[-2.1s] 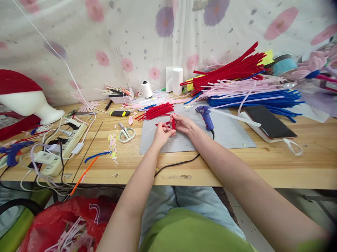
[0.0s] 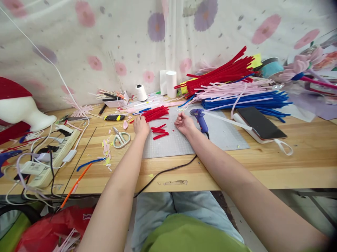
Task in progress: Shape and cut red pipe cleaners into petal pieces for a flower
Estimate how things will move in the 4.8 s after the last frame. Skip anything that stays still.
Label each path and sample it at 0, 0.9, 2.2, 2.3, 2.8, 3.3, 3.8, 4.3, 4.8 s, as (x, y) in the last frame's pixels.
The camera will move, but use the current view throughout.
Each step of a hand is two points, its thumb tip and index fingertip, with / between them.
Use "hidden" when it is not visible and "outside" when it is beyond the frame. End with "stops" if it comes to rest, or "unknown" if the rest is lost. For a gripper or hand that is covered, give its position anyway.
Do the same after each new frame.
left hand: (147, 123)/(146, 119) (163, 125)/(164, 123) (168, 130)/(171, 131) (168, 130)/(171, 131) (169, 132)/(171, 132) (170, 133)/(172, 132) (171, 134)/(172, 132) (170, 134)/(171, 132) (174, 135)/(174, 134)
right hand: (181, 109)/(180, 115) (168, 121)/(165, 120) (164, 124)/(167, 124) (164, 124)/(167, 125) (164, 126)/(168, 125) (164, 124)/(168, 125) (166, 118)/(163, 122) (165, 119)/(162, 122) (165, 119)/(166, 121)

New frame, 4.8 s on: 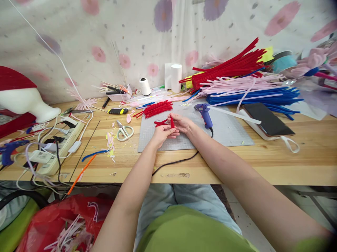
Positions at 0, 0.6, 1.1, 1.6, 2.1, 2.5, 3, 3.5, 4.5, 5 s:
short red pipe cleaner: (172, 122) (172, 121) (164, 116) (155, 118) stops
left hand: (177, 129)/(177, 128) (177, 128)/(177, 127) (169, 122)/(169, 122) (153, 113)/(152, 113) (148, 112)/(148, 111) (156, 114)/(158, 113) (168, 120)/(169, 120) (165, 120)/(165, 120) (176, 127)/(175, 122) (175, 126)/(175, 124)
right hand: (168, 113)/(170, 115) (168, 113)/(171, 113) (172, 107)/(171, 110) (177, 109)/(177, 110) (177, 110)/(177, 111) (176, 107)/(173, 116) (174, 117)/(175, 119) (173, 117)/(174, 120) (168, 117)/(170, 118) (169, 116)/(171, 118)

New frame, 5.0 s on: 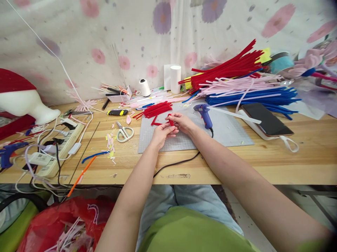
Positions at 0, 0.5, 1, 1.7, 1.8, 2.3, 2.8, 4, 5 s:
blue hot glue gun: (203, 113) (203, 113) (203, 113) (203, 113) (203, 113) (203, 113) (203, 113) (215, 107) (217, 105)
short red pipe cleaner: (171, 120) (170, 122) (172, 122) (175, 122) (174, 122) (173, 121) (155, 121) hidden hidden
bunch of folded red pipe cleaners: hidden hidden hidden hidden hidden hidden hidden (149, 115) (156, 122)
left hand: (175, 127)/(174, 124) (175, 130)/(174, 127) (177, 130)/(175, 128) (179, 130)/(177, 128) (178, 129)/(176, 128) (177, 128)/(174, 127) (160, 125)/(154, 119) (166, 118)/(167, 112) (195, 124)/(195, 121)
right hand: (169, 117)/(171, 119) (169, 116)/(167, 119) (169, 116)/(169, 118) (172, 115)/(175, 115) (171, 115)/(174, 115) (171, 114)/(175, 114) (172, 117)/(173, 118) (211, 116)/(209, 113) (208, 112)/(208, 110)

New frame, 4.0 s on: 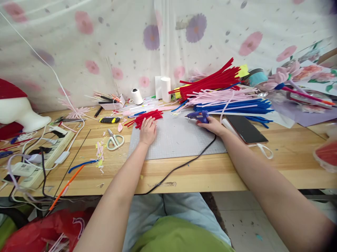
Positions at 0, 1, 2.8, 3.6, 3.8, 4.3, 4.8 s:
blue hot glue gun: (202, 116) (203, 115) (101, 129) (92, 132) (98, 129) (103, 132) (102, 132)
white-handled scissors: (114, 140) (114, 140) (146, 126) (181, 121) (181, 121) (184, 123) (183, 128)
bunch of folded red pipe cleaners: (141, 123) (148, 130) stops
left hand: (156, 127)/(158, 121) (183, 133)/(183, 130) (110, 135)/(106, 137) (98, 138)/(94, 139) (102, 136)/(99, 136) (108, 138)/(102, 137) (119, 131)/(117, 130)
right hand: (198, 125)/(197, 122) (195, 121)/(196, 119) (152, 130)/(156, 128) (184, 125)/(189, 125) (184, 126)/(188, 126) (189, 127)/(193, 126) (189, 129)/(192, 128)

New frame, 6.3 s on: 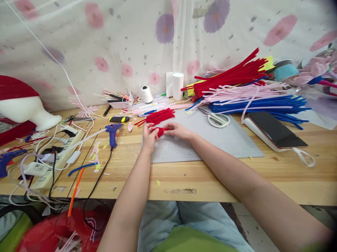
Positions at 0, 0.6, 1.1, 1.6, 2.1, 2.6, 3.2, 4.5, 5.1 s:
left hand: (159, 129)/(153, 125) (164, 131)/(163, 128) (163, 129)/(163, 133) unknown
right hand: (162, 132)/(163, 129) (165, 126)/(167, 127) (162, 132)/(166, 132) (169, 127)/(167, 124) (165, 128)/(166, 129) (165, 130)/(165, 130) (171, 123)/(173, 121) (176, 128)/(167, 123) (180, 121)/(177, 121)

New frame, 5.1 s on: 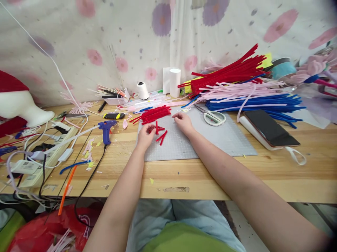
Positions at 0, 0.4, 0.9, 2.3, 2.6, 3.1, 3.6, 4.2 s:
short red pipe cleaner: hidden hidden (154, 106) (169, 123) (171, 124) stops
left hand: (154, 130)/(154, 127) (146, 117)/(148, 115) (146, 108)/(148, 108) (172, 127)/(173, 128) (173, 128)/(174, 129) (171, 126)/(174, 129) (176, 131)/(175, 130) (175, 129)/(171, 132)
right hand: (175, 119)/(173, 118) (175, 119)/(172, 118) (178, 111)/(175, 110) (169, 119)/(166, 120) (171, 119)/(171, 122) (172, 118)/(173, 120) (172, 117)/(175, 119) (169, 118)/(173, 120)

